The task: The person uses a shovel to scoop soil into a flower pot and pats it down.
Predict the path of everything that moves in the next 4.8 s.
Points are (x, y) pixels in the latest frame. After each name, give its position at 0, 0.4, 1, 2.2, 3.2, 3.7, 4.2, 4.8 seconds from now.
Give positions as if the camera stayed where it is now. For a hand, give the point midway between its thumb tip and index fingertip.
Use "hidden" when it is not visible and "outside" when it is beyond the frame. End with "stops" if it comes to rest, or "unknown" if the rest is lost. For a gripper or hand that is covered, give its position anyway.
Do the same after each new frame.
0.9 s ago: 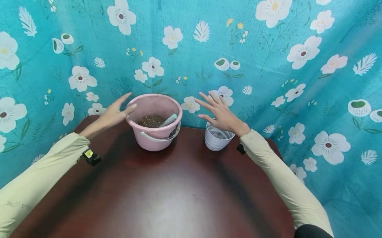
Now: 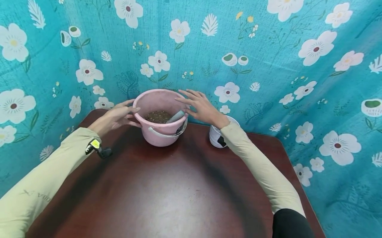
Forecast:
light blue garden shovel: (174, 118) (174, 118) (177, 121) (176, 120) (176, 115) (184, 109) (192, 105) (210, 105)
pink bucket of soil: (161, 119) (164, 119) (168, 119) (172, 119) (174, 119) (175, 119) (177, 119) (183, 119)
left hand: (141, 104) (144, 105) (148, 105) (154, 104) (156, 104) (155, 103) (157, 104) (163, 104)
right hand: (182, 105) (180, 110) (181, 122) (184, 117) (190, 115) (197, 108) (206, 106) (226, 107)

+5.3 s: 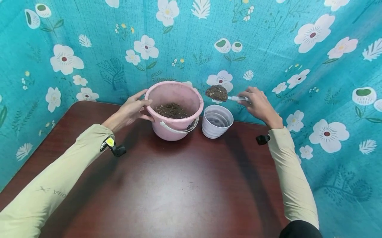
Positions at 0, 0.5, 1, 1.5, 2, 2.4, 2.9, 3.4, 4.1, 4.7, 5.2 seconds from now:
light blue garden shovel: (226, 97) (231, 106) (231, 109) (230, 101) (214, 88) (194, 97) (185, 109) (182, 109) (177, 112) (174, 112) (173, 110)
right hand: (242, 99) (246, 106) (248, 105) (247, 98) (233, 88) (207, 91) (190, 97) (189, 101) (182, 108) stops

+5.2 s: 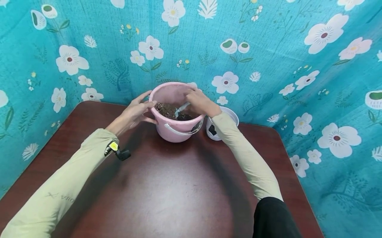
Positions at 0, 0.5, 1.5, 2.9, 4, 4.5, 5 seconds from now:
light blue garden shovel: (177, 112) (178, 104) (193, 98) (237, 101) (237, 103) (210, 89) (179, 108)
right hand: (185, 109) (192, 102) (207, 98) (251, 103) (256, 100) (226, 89) (190, 99)

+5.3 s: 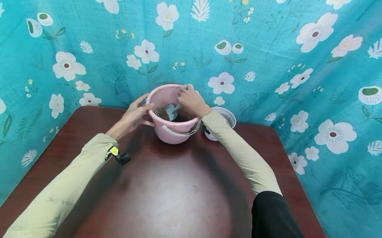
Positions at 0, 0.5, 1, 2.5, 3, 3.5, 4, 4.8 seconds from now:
light blue garden shovel: (173, 110) (171, 114) (173, 117) (177, 99) (188, 97) (206, 98) (223, 99) (232, 109)
right hand: (183, 107) (182, 110) (183, 116) (189, 100) (202, 98) (220, 101) (238, 103) (248, 104)

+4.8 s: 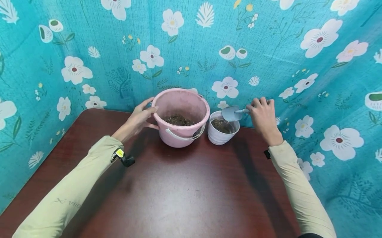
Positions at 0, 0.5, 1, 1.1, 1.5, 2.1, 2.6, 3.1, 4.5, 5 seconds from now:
light blue garden shovel: (236, 112) (234, 104) (210, 95) (208, 96) (198, 108) (186, 122) (186, 122) (181, 119) (177, 113) (183, 107)
right hand: (252, 108) (251, 103) (226, 95) (224, 95) unknown

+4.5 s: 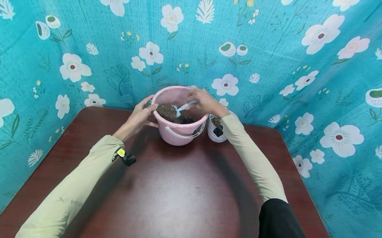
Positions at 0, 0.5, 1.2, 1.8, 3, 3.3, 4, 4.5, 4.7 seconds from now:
light blue garden shovel: (177, 111) (183, 105) (193, 96) (207, 95) (240, 111) (237, 113) (234, 102) (195, 103) (186, 103)
right hand: (189, 107) (197, 102) (208, 96) (223, 96) (255, 112) (254, 111) (252, 101) (213, 100) (201, 100)

